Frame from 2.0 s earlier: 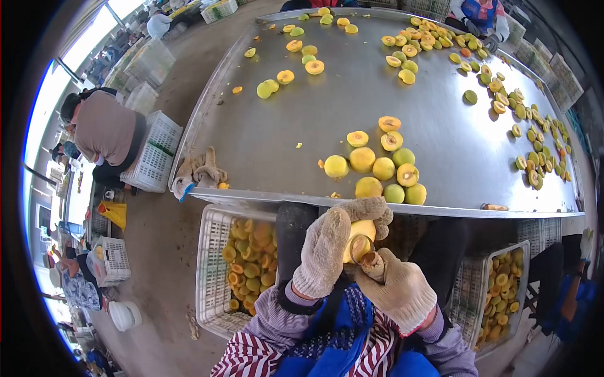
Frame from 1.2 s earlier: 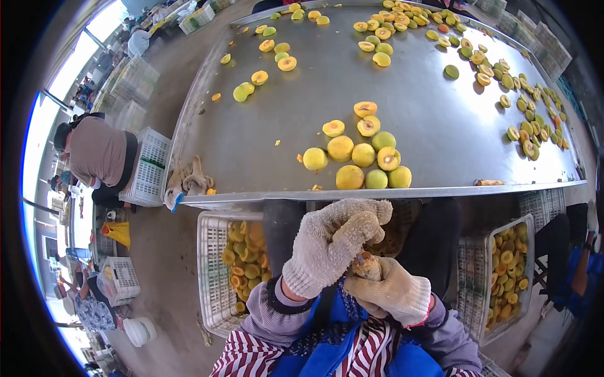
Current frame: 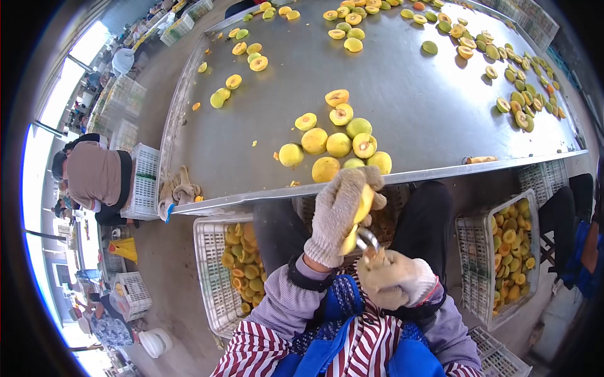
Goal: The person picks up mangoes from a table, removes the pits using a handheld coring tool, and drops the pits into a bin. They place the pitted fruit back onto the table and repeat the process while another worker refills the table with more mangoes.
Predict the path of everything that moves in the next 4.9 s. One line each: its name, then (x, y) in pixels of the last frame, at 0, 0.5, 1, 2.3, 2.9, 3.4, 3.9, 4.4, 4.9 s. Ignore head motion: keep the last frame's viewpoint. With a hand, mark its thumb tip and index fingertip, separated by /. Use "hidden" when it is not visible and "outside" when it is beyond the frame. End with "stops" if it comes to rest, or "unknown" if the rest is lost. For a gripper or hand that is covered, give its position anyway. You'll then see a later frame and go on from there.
coring tool with metal loop and wooden handle: (372, 251) (355, 221) (359, 219) (370, 249) (382, 261) (386, 296) (377, 244) (375, 221) (379, 236)
yellow fruit half: (291, 155) (291, 155) (310, 180) (367, 228) (390, 240) (360, 222) hidden hidden hidden
large golden fruit half: (326, 170) (326, 170) (326, 170) (326, 170) (326, 170) (326, 170) (329, 166) (341, 183) (375, 217)
left hand: (355, 172)/(376, 177) (279, 185)/(272, 163) (283, 154)/(319, 153) (359, 192)/(373, 201) (394, 202)/(400, 210) (340, 182)/(377, 190) (335, 168)/(325, 150) (313, 147)/(355, 154) (371, 181)/(380, 173)
right hand: (365, 280)/(371, 285) (347, 242)/(349, 243) (346, 239)/(353, 231) (359, 260)/(375, 253) (365, 281)/(370, 286) (373, 327)/(371, 324) (370, 264)/(374, 257) (363, 238)/(371, 230) (360, 250)/(368, 241)

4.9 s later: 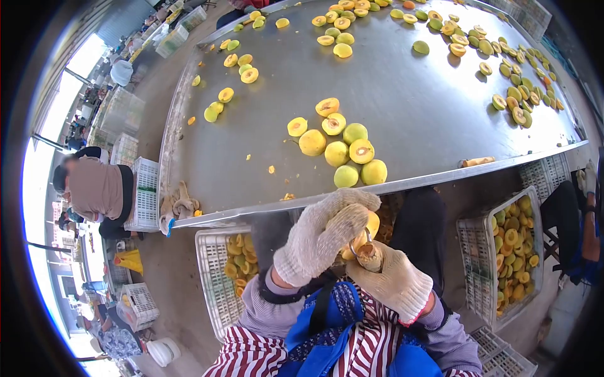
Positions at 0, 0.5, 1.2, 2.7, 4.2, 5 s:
coring tool with metal loop and wooden handle: (367, 251) (417, 215) (380, 238) (389, 287) (366, 249) (380, 260)
large golden fruit half: (362, 232) (361, 243) (342, 226) (380, 261) hidden hidden
yellow fruit half: (337, 153) (337, 153) (337, 153) (337, 153) (355, 195) (384, 239)
left hand: (348, 204)/(364, 190) (371, 250)/(370, 216) (315, 212)/(338, 186) (402, 279)/(417, 239) (367, 214)/(361, 181) (365, 227)/(387, 208)
right hand: (348, 266)/(357, 256) (384, 232)/(389, 229) (357, 259)/(371, 249) (383, 306)/(373, 308) (360, 268)/(372, 257) (358, 274)/(367, 263)

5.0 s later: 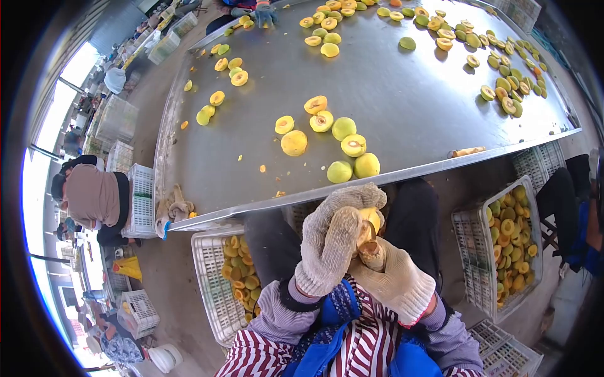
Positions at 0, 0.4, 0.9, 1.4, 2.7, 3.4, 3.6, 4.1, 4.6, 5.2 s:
coring tool with metal loop and wooden handle: (369, 249) (368, 265) (368, 276) (348, 245) (412, 222) (400, 214) (398, 212) (398, 220) (380, 230) (376, 227)
yellow fruit half: (369, 224) (376, 250) (340, 226) hidden hidden hidden hidden hidden hidden hidden
large golden fruit half: (294, 143) (294, 143) (294, 143) (294, 140) hidden hidden hidden (365, 240) (312, 206) (322, 241)
left hand: (347, 211)/(371, 194) (386, 217)/(387, 215) (327, 181)/(367, 198) (297, 158)/(289, 139) (362, 215)/(357, 214) (365, 220)/(364, 208) (366, 221)/(364, 209) (357, 243)/(362, 228) (303, 222)/(298, 193) (315, 240)/(332, 209)
right hand: (347, 264)/(356, 253) (352, 286)/(359, 289) (359, 309)/(356, 309) (339, 266)/(346, 261) (398, 233)/(400, 236) (388, 216)/(392, 222) (387, 216)/(392, 223) (390, 233)/(391, 234) (365, 247)/(376, 244) (352, 247)/(361, 230)

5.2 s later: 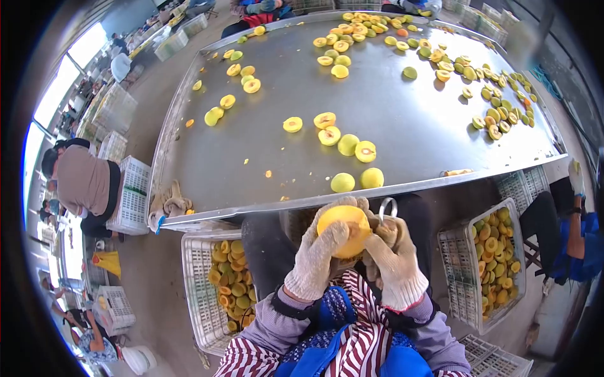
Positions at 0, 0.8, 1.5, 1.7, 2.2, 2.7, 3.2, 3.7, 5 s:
coring tool with metal loop and wooden handle: (387, 222) (360, 254) (367, 255) (367, 254) (385, 262) (379, 280) (365, 293) (359, 255) (383, 235)
large golden fruit half: (343, 230) (342, 236) (355, 236) (359, 237) (377, 241) (398, 257) (379, 255) hidden hidden
light green fruit half: (343, 183) (343, 183) (343, 183) (343, 183) (343, 183) (343, 183) (343, 183) (345, 182) (363, 225)
left hand: (343, 226)/(351, 204) (329, 251)/(333, 209) (327, 224)/(351, 193) (334, 235)/(350, 194) (384, 246)/(382, 208) (391, 249)/(405, 231) (364, 228)/(393, 222) (339, 196)/(347, 183) (370, 179)/(394, 191)
right hand: (368, 238)/(373, 227) (339, 266)/(349, 263) (345, 270)/(349, 260) (344, 268)/(347, 260) (361, 268)/(361, 279) (374, 296)/(351, 298) (372, 304)/(361, 311) (347, 276)/(360, 281) (366, 245)/(368, 239)

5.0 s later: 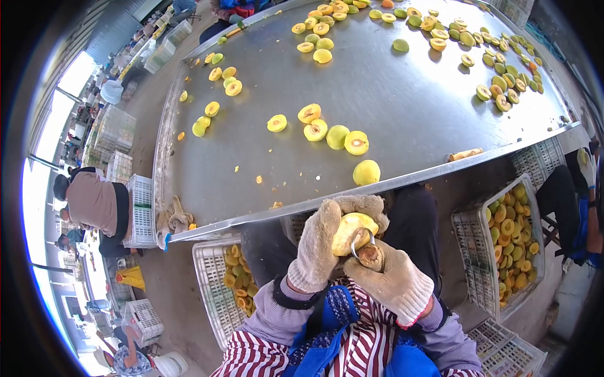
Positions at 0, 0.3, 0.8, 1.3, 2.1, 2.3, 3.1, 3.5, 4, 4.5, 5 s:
coring tool with metal loop and wooden handle: (367, 252) (368, 258) (372, 259) (381, 266) (367, 263) (362, 259) (372, 233) (356, 239) (373, 242) (364, 241) (364, 257)
light green fruit half: (354, 232) (360, 236) (372, 236) hidden hidden hidden hidden hidden hidden hidden hidden
yellow-green fruit half: (366, 172) (366, 172) (366, 172) (366, 172) (366, 172) (369, 169) (336, 201) (346, 227) (350, 228) (351, 222) (374, 228)
left hand: (328, 206)/(374, 204) (354, 199)/(387, 223) (367, 217)/(374, 205) (399, 250)/(399, 224) (257, 205)/(252, 194) (367, 194)/(373, 180) (315, 170)/(350, 173) (329, 191)/(362, 206) (340, 217)/(372, 210) (309, 209)/(336, 181) (361, 214)/(374, 199)
right hand: (345, 267)/(351, 256) (348, 276)/(356, 276) (351, 275)/(356, 285) (367, 284)/(369, 298) (358, 285)/(370, 289) (353, 279)/(361, 283) (356, 248)/(367, 240) (341, 254)/(354, 237) (348, 255)/(363, 246) (344, 255)/(352, 240) (340, 274)/(343, 279)

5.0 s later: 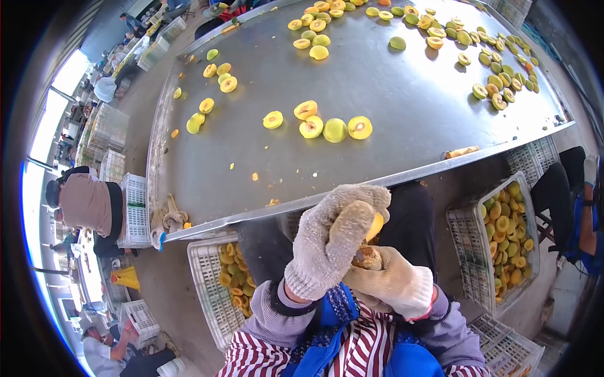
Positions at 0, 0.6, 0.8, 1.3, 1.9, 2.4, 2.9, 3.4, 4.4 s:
coring tool with metal loop and wooden handle: (367, 254) (347, 290) (388, 245) (407, 204) (408, 197) (400, 198) (350, 239) (339, 254) (335, 285)
yellow-green fruit half: (374, 225) (334, 226) hidden hidden hidden hidden hidden hidden hidden
small yellow fruit half: (273, 120) (273, 120) (273, 120) (273, 120) (273, 120) (299, 152) (301, 193) (318, 235) (325, 270)
orange fruit half with pit: (306, 110) (306, 110) (306, 110) (310, 102) (318, 140) (325, 172) stops
yellow fruit half with pit: (311, 127) (311, 127) (311, 127) (314, 118) (289, 155) (270, 186) stops
green fruit half: (335, 130) (335, 130) (335, 130) (334, 127) (311, 186) (302, 187) stops
left hand: (367, 211)/(378, 196) (310, 188)/(348, 190) (240, 213)/(241, 207) (327, 119)/(314, 104) (329, 179)/(333, 178) (301, 158)/(304, 143) (293, 207)/(283, 178) (292, 240)/(320, 208) (300, 251)/(341, 250)
right hand: (344, 271)/(346, 276) (343, 316)/(347, 312) (375, 266)/(384, 270) (394, 215)/(398, 225) (398, 207)/(401, 219) (386, 206)/(387, 217) (337, 253)/(332, 248) (322, 279)/(328, 267) (312, 307)/(322, 309)

